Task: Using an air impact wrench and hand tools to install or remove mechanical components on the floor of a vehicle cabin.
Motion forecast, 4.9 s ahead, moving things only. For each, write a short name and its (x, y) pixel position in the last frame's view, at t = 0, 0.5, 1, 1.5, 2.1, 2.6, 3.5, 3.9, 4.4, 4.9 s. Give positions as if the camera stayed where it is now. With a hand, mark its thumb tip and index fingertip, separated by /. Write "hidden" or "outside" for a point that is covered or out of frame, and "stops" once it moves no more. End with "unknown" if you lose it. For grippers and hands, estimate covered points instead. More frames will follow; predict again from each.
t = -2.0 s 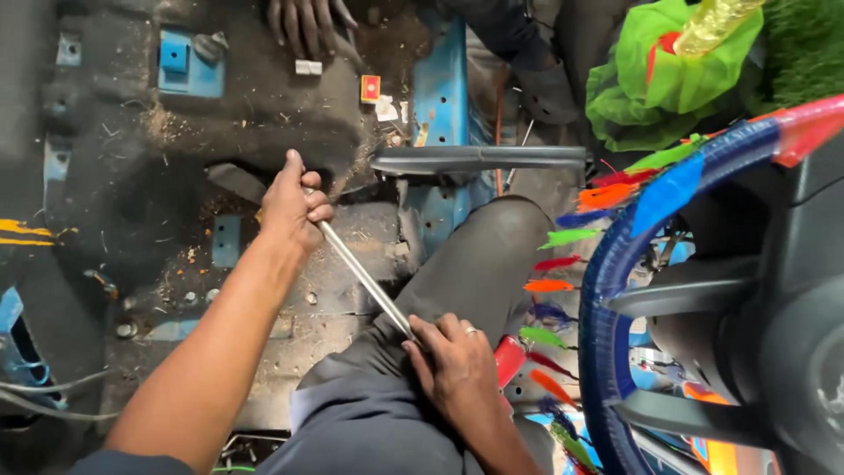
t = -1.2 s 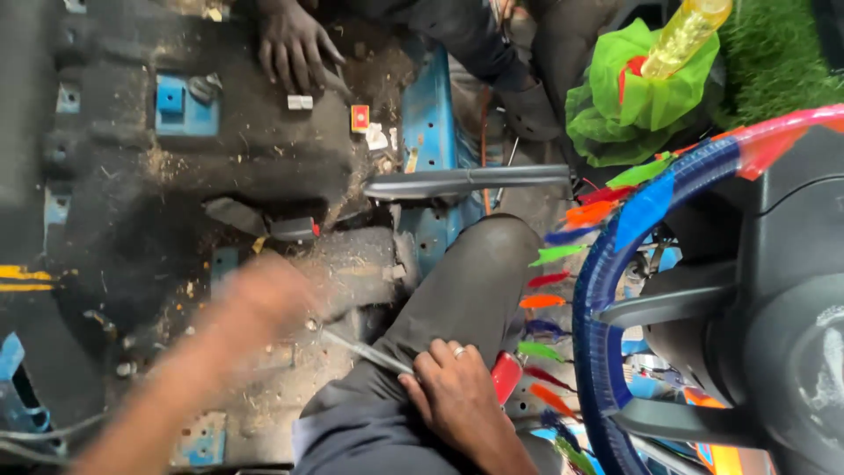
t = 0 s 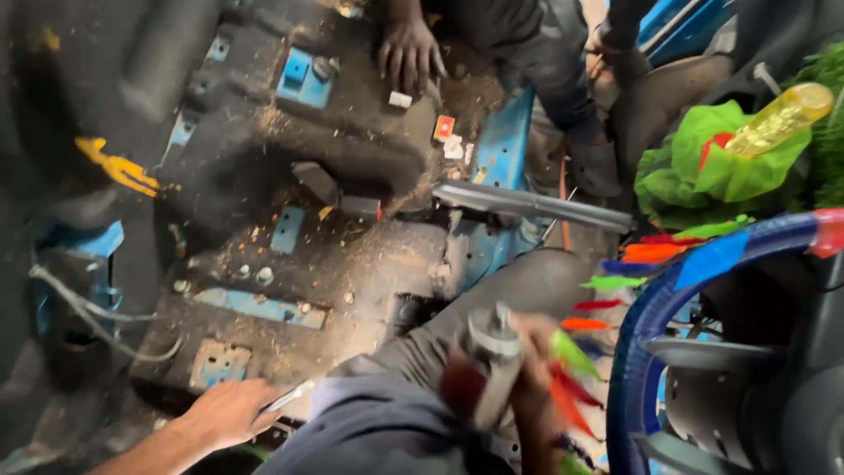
red and silver air impact wrench: (480, 369) (358, 335) (343, 348) (315, 338) (287, 338) (310, 348) (335, 352) (326, 330) (325, 315) (333, 312)
long chrome torque wrench: (283, 398) (261, 432) (239, 464) stops
chrome socket: hidden hidden hidden (300, 318) (298, 309) (319, 325) (333, 320) (337, 306) hidden hidden
orange air hose with metal coupling: (564, 231) (483, 251) (500, 255) (427, 239) (367, 226) (380, 248) (470, 273) (403, 251) (370, 241) (403, 238)
left hand: (270, 428)/(281, 411) (298, 430)/(294, 417) (286, 365)/(291, 374) (282, 305)/(298, 304) (274, 299)/(294, 294) (313, 318)/(329, 316) (333, 314)/(355, 320) (325, 302)/(358, 308) (339, 304)/(361, 306) (350, 309)/(365, 307)
right hand: (483, 347)/(497, 320) (394, 309)/(387, 269) (374, 324)/(350, 307) (372, 317)/(349, 300) (357, 330)/(321, 302) (361, 334)/(347, 320) (354, 334)/(354, 324) (365, 320)/(353, 304) (353, 311)/(341, 296) (356, 312)/(367, 295)

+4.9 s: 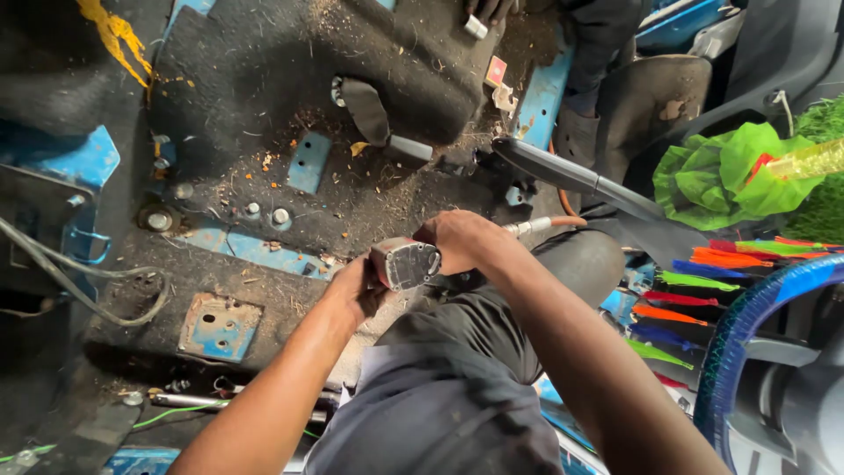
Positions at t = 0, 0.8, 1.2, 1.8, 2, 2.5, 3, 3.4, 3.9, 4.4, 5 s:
red and silver air impact wrench: (404, 264) (410, 258) (407, 277) (287, 219) (282, 224) (276, 248) (259, 226) (261, 233) (260, 235) (257, 233) (261, 241)
chrome socket: hidden hidden hidden (244, 183) (238, 197) (225, 231) hidden hidden hidden hidden hidden
orange air hose with metal coupling: (568, 220) (566, 224) (554, 221) (461, 162) (451, 174) (442, 187) (436, 196) (445, 198) stops
left hand: (373, 248)/(391, 248) (375, 239)/(395, 244) (369, 242)/(392, 249) (234, 189)/(273, 186) (239, 192)/(277, 189) (228, 249)/(245, 223) (198, 244)/(227, 221) (247, 230)/(240, 221) (243, 232)/(229, 226) (239, 236)/(231, 226) (252, 252)/(213, 221)
right hand: (423, 266)/(425, 246) (429, 265)/(431, 238) (433, 271)/(419, 250) (350, 231)/(295, 184) (313, 250)/(277, 183) (305, 256)/(270, 218) (283, 236)/(280, 220) (292, 238)/(283, 223) (285, 240)/(274, 221) (289, 238)/(280, 222) (296, 244)/(279, 227)

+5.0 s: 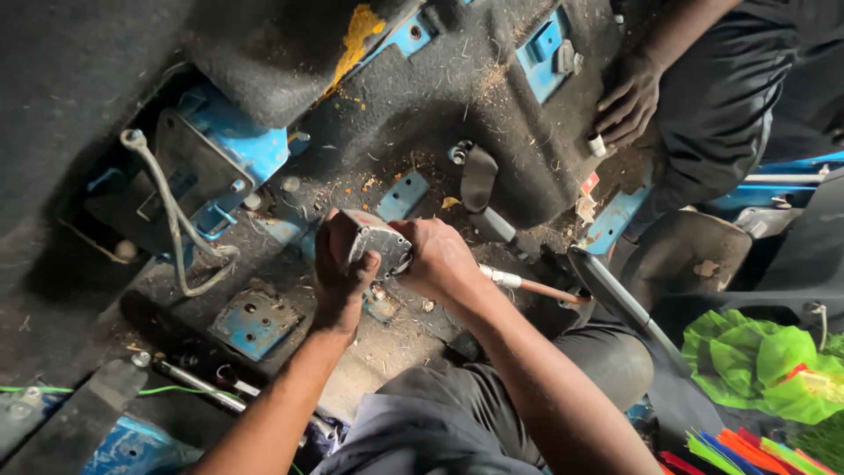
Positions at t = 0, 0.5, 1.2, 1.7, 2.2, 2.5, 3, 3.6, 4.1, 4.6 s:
red and silver air impact wrench: (371, 245) (377, 243) (530, 332) (539, 387) (529, 375) (533, 372) (530, 373) (529, 377) (535, 382) (513, 303)
orange air hose with metal coupling: (551, 293) (554, 295) (656, 354) (686, 382) (677, 373) (659, 385) (657, 391) (656, 396) (686, 407) (662, 371)
left hand: (372, 256)/(337, 208) (381, 255)/(354, 218) (542, 391)/(497, 267) (537, 432)/(504, 341) (534, 405)/(494, 339) (539, 399)/(492, 334) (539, 395)/(497, 342) (539, 405)/(500, 349) (534, 412)/(509, 342) (515, 325)/(487, 271)
right hand: (395, 262)/(386, 239) (403, 270)/(393, 243) (542, 356)/(536, 302) (564, 390)/(549, 369) (555, 381)/(534, 354) (548, 388)/(534, 356) (546, 391)/(532, 357) (547, 392)/(537, 359) (554, 399)/(538, 365) (530, 328)/(524, 295)

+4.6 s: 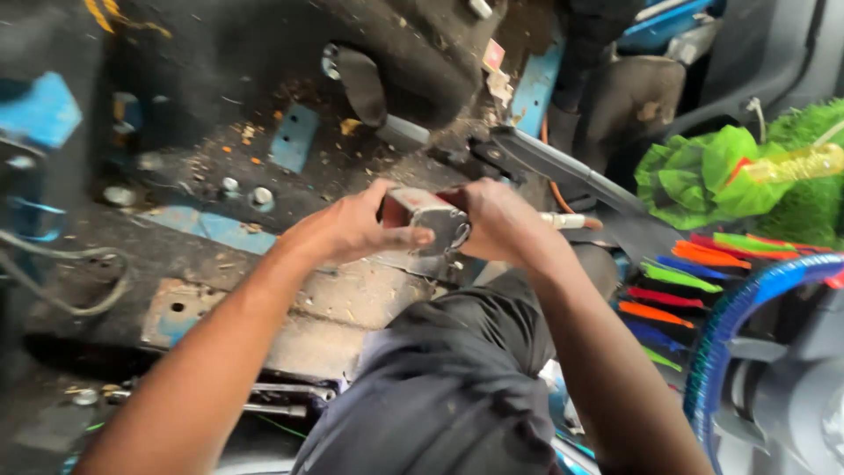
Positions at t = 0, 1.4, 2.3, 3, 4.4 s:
red and silver air impact wrench: (426, 222) (477, 352) (516, 372) (516, 364) (519, 364)
orange air hose with metal coupling: (589, 223) (575, 243) (577, 209) (577, 204) (590, 207)
left hand: (427, 244)/(395, 200) (370, 230)/(363, 226) (373, 232)/(365, 225) (338, 260)/(336, 246) (458, 238)/(474, 242)
right hand: (452, 238)/(436, 208) (496, 322)/(490, 296) (525, 349)/(532, 327) stops

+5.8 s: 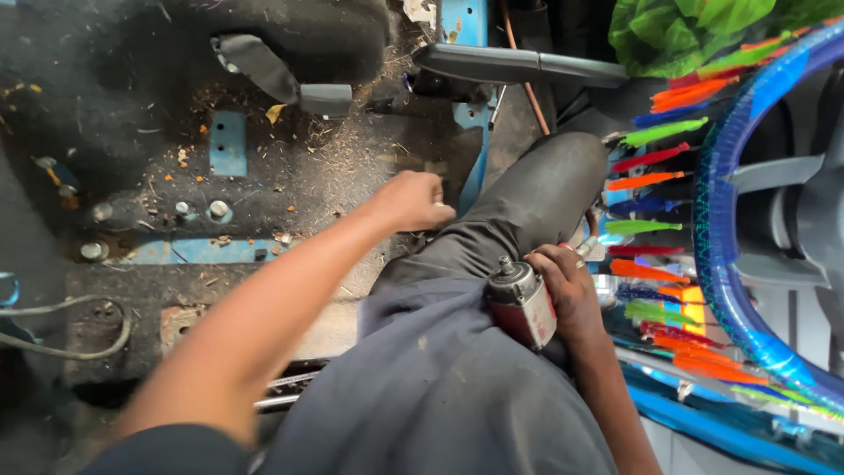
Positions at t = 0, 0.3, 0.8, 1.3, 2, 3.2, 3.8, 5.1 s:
red and silver air impact wrench: (522, 305) (522, 303) (525, 317) (517, 313) (519, 302) (529, 298) (524, 301) (505, 310)
orange air hose with metal coupling: (538, 112) (542, 110) (594, 103) (600, 101) (546, 103) (473, 113) (471, 115) (563, 124)
left hand: (435, 220)/(422, 207) (325, 335)/(323, 313) unknown
right hand: (529, 280)/(530, 257) (530, 283)/(524, 257) (553, 288)/(548, 265) (532, 288)/(530, 269) (525, 282)/(527, 257) (527, 267)/(526, 251) (521, 267)/(520, 250) (520, 283)/(511, 261)

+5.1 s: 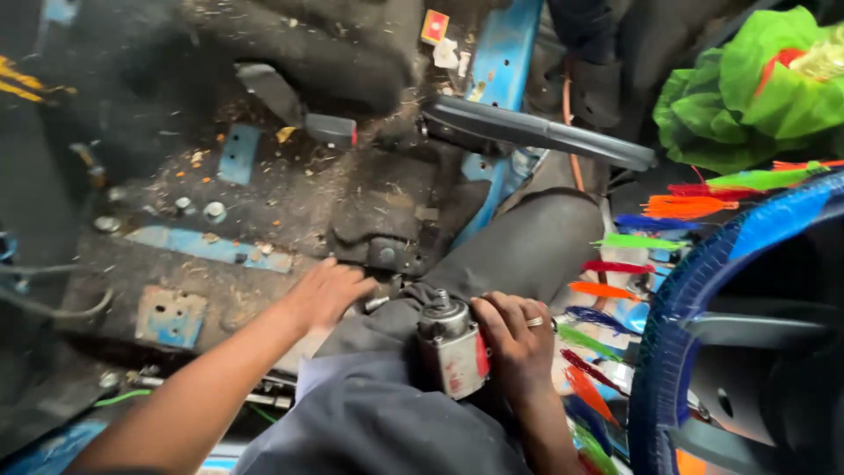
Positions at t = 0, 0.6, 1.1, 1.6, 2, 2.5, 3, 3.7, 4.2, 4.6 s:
red and silver air impact wrench: (454, 347) (467, 293) (356, 150) (246, 238) (236, 221) (220, 210) (222, 202) (209, 188) (228, 180) (256, 238)
chrome socket: (376, 303) (333, 297) (164, 198) (167, 184) (187, 195) (178, 172) (178, 171) hidden hidden (221, 190)
orange air hose with metal coupling: (576, 172) (537, 128) (453, 115) (365, 101) (361, 98) (347, 96) (337, 92) (335, 107) (353, 110) (418, 164)
left hand: (364, 314)/(373, 290) (346, 307)/(347, 303) (133, 193)/(163, 178) (143, 168)/(183, 178) (166, 170)/(198, 187) (164, 164)/(202, 180) (171, 174)/(209, 183) (178, 172)/(199, 162) (197, 179)/(215, 171) (214, 195)/(238, 201)
right hand: (481, 325)/(477, 299) (490, 282)/(490, 246) (356, 122)/(339, 73) (296, 221)/(238, 178) (279, 210)/(229, 171) (267, 205)/(219, 167) (244, 208)/(212, 164) (216, 200)/(220, 177) (235, 190)/(243, 169) (303, 226)/(286, 211)

